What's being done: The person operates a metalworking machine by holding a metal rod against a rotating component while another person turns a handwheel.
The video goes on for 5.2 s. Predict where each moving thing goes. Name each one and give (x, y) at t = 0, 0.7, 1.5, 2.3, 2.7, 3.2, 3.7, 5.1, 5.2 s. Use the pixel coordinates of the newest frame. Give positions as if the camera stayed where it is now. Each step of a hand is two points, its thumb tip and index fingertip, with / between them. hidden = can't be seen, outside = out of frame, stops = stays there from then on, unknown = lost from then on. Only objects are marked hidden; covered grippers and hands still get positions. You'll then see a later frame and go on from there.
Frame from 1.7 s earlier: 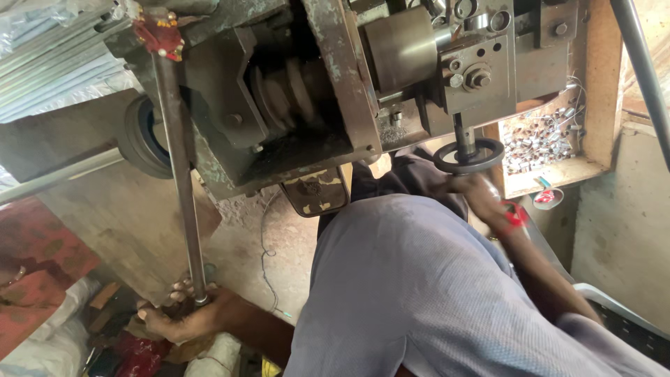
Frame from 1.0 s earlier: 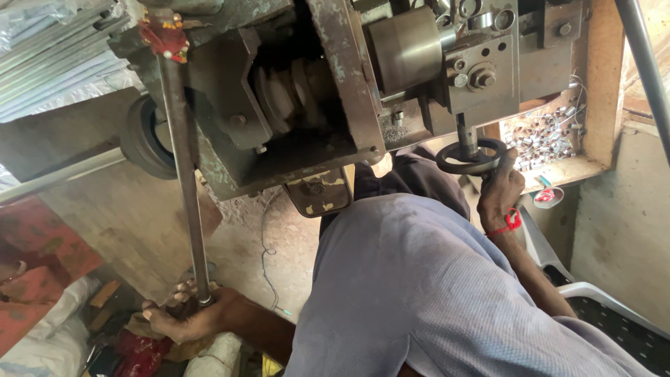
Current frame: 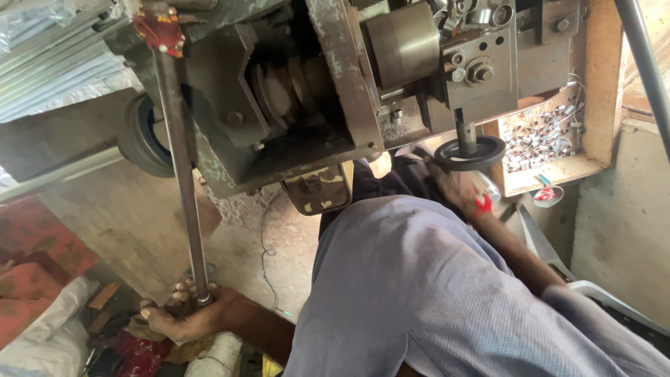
left hand: (181, 292)/(150, 312) (189, 280)/(156, 319) (185, 288)/(157, 316) (187, 280)/(155, 314) (179, 278)/(150, 309) (193, 289)/(162, 317) (150, 321)/(142, 299) (186, 277)/(150, 313) (193, 279)/(156, 314)
right hand: (430, 161)/(434, 163) (458, 158)/(452, 154) (512, 148)/(482, 173) (533, 143)/(503, 174) (454, 151)/(459, 153) (465, 158)/(454, 155) (464, 161)/(462, 156) (440, 166)/(439, 162) (452, 156)/(450, 157)

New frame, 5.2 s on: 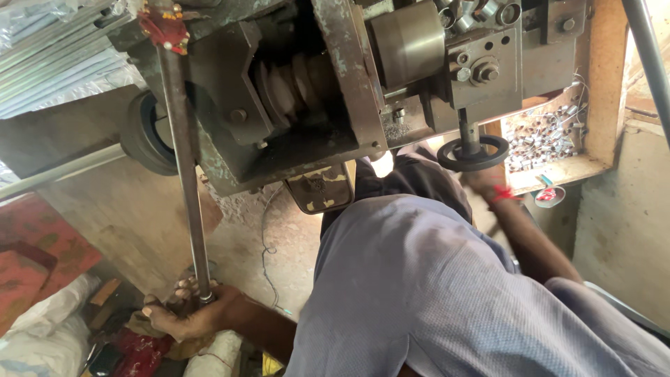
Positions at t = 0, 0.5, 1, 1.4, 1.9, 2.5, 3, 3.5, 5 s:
left hand: (193, 278)/(156, 313) (188, 288)/(159, 313) (166, 296)/(142, 306) (156, 318)/(150, 295) (186, 283)/(144, 311) (144, 317)/(146, 296) (170, 300)/(143, 311) (196, 284)/(162, 308) (178, 286)/(147, 313)
right hand: (454, 158)/(451, 158) (465, 162)/(461, 155) (481, 155)/(479, 150) (509, 154)/(479, 168) (514, 152)/(487, 180) (456, 187)/(452, 185) (453, 162)/(449, 153) (464, 160)/(459, 155) (520, 155)/(483, 179)

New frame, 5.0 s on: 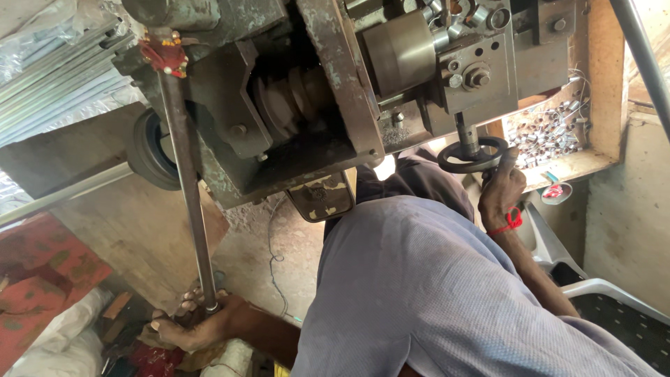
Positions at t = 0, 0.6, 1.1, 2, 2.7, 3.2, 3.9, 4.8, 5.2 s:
left hand: (186, 296)/(157, 323) (161, 330)/(160, 306) (162, 330)/(153, 318) (187, 302)/(157, 318) (197, 289)/(165, 327) (187, 307)/(158, 324) (185, 302)/(159, 324) (188, 303)/(158, 319) (167, 328)/(149, 320)
right hand: (520, 152)/(485, 177) (534, 140)/(499, 171) (449, 153)/(453, 158) (484, 168)/(476, 160) (524, 147)/(493, 176) (527, 139)/(498, 173) (446, 177)/(443, 170) (461, 175)/(458, 180) (522, 148)/(491, 178)

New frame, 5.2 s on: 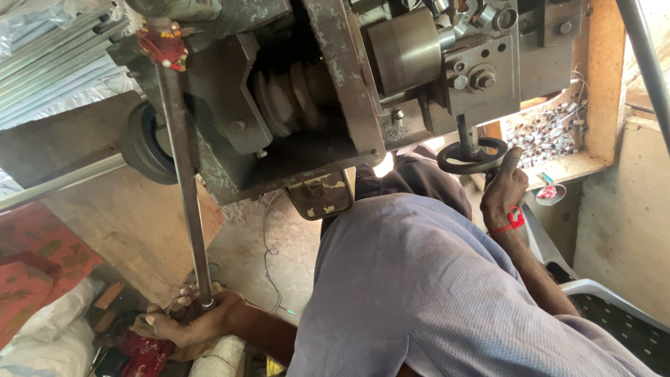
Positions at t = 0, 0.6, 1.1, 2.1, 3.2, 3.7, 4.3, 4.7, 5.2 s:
left hand: (159, 321)/(140, 313) (184, 297)/(153, 318) (196, 285)/(165, 315) (153, 316)/(164, 302) (150, 317)/(137, 305) (187, 286)/(152, 315) (196, 283)/(157, 317) (152, 319)/(145, 303) (151, 310)/(134, 306)
right hand: (522, 150)/(489, 179) (532, 144)/(494, 174) (488, 154)/(484, 154) (447, 178)/(443, 174) (487, 154)/(475, 176) (451, 178)/(445, 172) (486, 162)/(477, 161) (497, 154)/(473, 170) (532, 148)/(493, 175)

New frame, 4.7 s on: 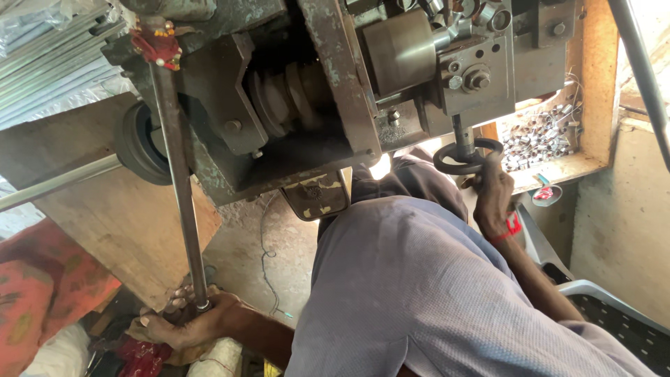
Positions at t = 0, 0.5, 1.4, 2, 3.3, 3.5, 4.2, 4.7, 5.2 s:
left hand: (148, 321)/(142, 305) (148, 313)/(131, 308) (198, 282)/(150, 317) (201, 284)/(145, 323) (160, 312)/(145, 309) (199, 282)/(151, 317) (182, 299)/(150, 313) (182, 297)/(153, 321) (147, 316)/(131, 313)
right hand: (496, 156)/(471, 172) (531, 150)/(491, 177) (487, 173)/(473, 177) (450, 192)/(451, 191) (527, 147)/(495, 179) (485, 162)/(473, 180) (465, 164)/(456, 160) (466, 155)/(464, 151) (513, 153)/(476, 165)

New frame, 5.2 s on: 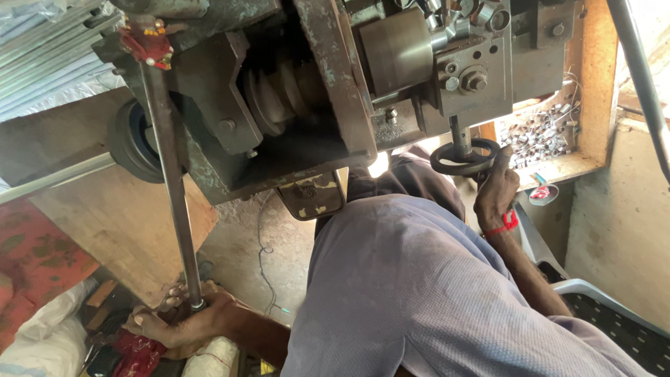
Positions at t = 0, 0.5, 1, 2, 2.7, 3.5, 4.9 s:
left hand: (144, 316)/(127, 313) (157, 319)/(150, 313) (194, 279)/(147, 320) (172, 302)/(146, 312) (142, 316)/(141, 306) (179, 285)/(146, 315) (139, 312)/(149, 306)
right hand: (512, 151)/(475, 162) (524, 147)/(489, 178) (434, 161)/(436, 160) (481, 152)/(475, 149) (520, 147)/(488, 179) (451, 157)/(444, 157) (508, 153)/(473, 167)

